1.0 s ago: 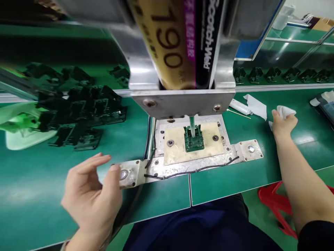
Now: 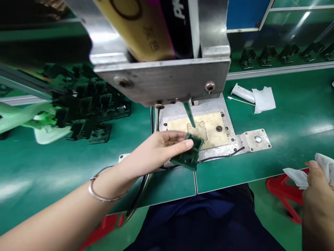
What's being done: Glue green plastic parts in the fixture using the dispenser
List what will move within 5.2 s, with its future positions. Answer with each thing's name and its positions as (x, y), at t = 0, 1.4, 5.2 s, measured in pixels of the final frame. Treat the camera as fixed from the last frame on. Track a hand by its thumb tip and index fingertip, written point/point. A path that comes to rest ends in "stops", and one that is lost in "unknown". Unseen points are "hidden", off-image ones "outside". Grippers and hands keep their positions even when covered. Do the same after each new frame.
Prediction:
white wiping cloth: (321, 169) outside (275, 134)
green plastic part: (188, 152) outside hidden
right hand: (305, 164)/(316, 157) (241, 249)/outside (264, 132)/(265, 130)

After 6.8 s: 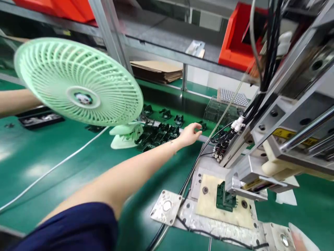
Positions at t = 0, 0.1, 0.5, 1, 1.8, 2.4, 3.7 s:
white wiping cloth: hidden hidden hidden (296, 239) (302, 241) stops
left hand: (204, 128)/(203, 131) (216, 121)/(215, 125) (218, 126)/(215, 124) (180, 149)/(183, 134) (174, 190)/(174, 188) (173, 193)/(173, 190) (193, 197)/(188, 179)

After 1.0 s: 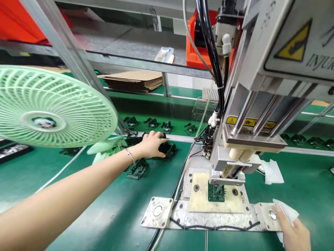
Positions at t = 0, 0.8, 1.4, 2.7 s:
left hand: (167, 156)/(169, 140) (165, 197)/(166, 195) (165, 200)/(165, 196) (182, 198)/(176, 182)
right hand: (274, 207)/(275, 209) (273, 204)/(276, 201) (273, 205)/(277, 200) (275, 208)/(279, 204)

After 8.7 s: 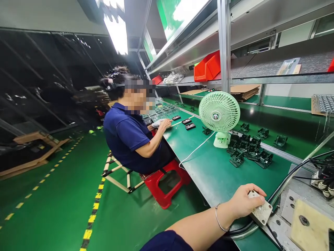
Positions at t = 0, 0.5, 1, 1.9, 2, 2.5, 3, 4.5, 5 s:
green plastic part: (331, 237) (331, 237) (331, 237) (331, 237) (331, 237) (329, 232) outside hidden hidden
left hand: (266, 200)/(263, 198) (267, 200)/(264, 199) (268, 198)/(260, 191) (267, 196)/(259, 187) unknown

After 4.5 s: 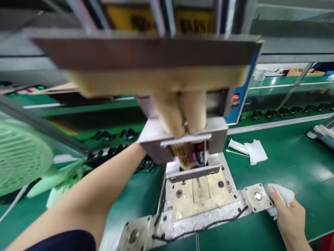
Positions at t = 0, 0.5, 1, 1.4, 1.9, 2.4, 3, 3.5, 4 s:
white wiping cloth: (282, 195) (274, 194) (279, 193) (279, 193) (281, 193) (275, 189) stops
green plastic part: hidden hidden hidden (202, 198) (202, 189) stops
right hand: (267, 187)/(271, 189) (261, 188)/(261, 190) (264, 187)/(265, 186) (265, 187)/(266, 184) (266, 186)/(268, 184) (259, 187)/(266, 185) stops

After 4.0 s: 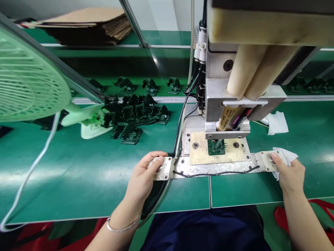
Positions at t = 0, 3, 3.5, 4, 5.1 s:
white wiping cloth: (285, 157) (284, 156) (271, 182) (239, 245) (236, 248)
green plastic part: (216, 146) (218, 142) hidden hidden (223, 227)
left hand: (164, 156)/(164, 156) (222, 149)/(217, 135) unknown

